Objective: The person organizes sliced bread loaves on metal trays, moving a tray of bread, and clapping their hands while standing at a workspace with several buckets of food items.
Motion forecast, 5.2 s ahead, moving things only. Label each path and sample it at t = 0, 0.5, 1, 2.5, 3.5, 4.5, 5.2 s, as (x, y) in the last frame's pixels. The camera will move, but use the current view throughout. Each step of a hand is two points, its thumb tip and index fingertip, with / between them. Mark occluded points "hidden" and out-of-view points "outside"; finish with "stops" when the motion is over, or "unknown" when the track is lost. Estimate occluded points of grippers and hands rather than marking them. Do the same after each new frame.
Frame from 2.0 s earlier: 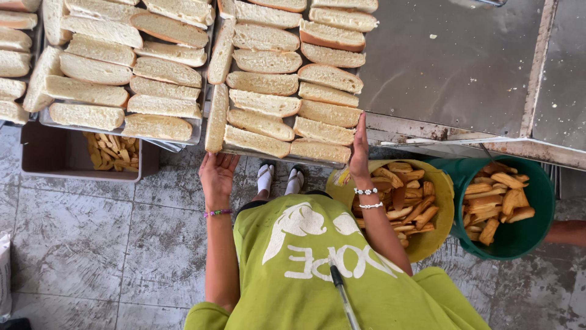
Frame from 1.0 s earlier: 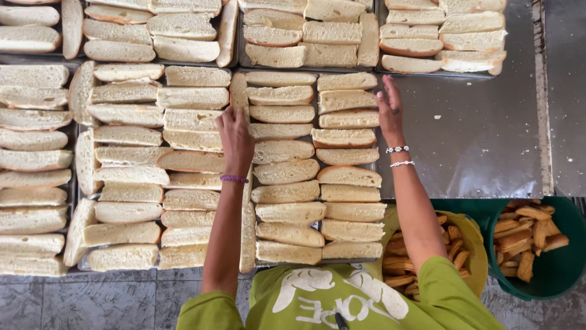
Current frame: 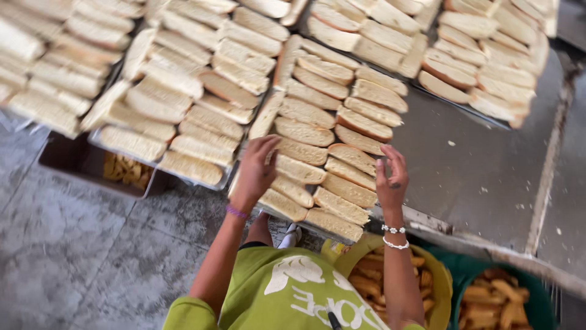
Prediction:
left hand: (277, 153)/(281, 136) (201, 208)/(211, 182) outside outside outside outside outside
right hand: (379, 159)/(382, 146) (292, 175)/(301, 153) (134, 132)/(124, 99) outside outside outside outside

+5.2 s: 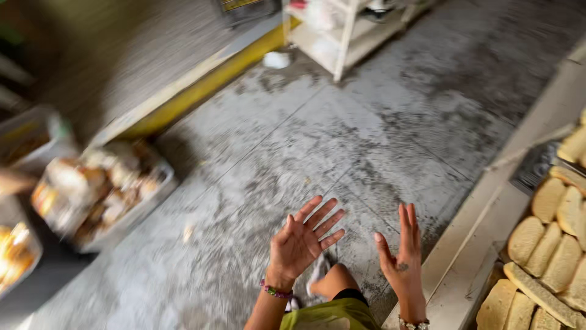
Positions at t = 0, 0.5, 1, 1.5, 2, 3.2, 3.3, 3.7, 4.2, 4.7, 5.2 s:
left hand: (292, 215)/(324, 199) (352, 45)/(372, 42) (421, 3)/outside outside outside outside outside outside outside outside outside
right hand: (375, 235)/(398, 205) (389, 74)/(398, 56) outside outside outside outside outside outside outside outside outside

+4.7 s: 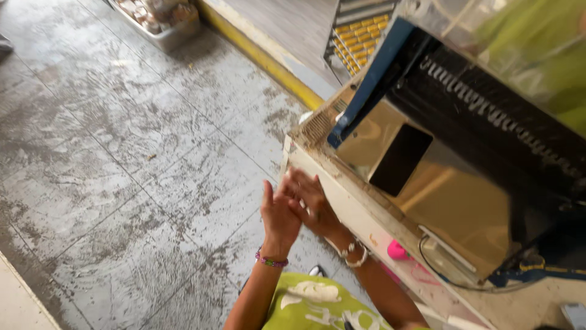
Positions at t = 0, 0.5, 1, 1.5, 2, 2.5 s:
left hand: (270, 181)/(295, 167) (314, 197)/(305, 174) (314, 206)/(305, 175) (250, 208)/(243, 202) (273, 203)/(272, 194) (274, 167)/(281, 163)
right hand: (294, 200)/(288, 182) (351, 169)/(325, 158) (316, 187)/(303, 172) (333, 189)/(319, 178) (301, 196)/(297, 183) (288, 170)/(287, 160)

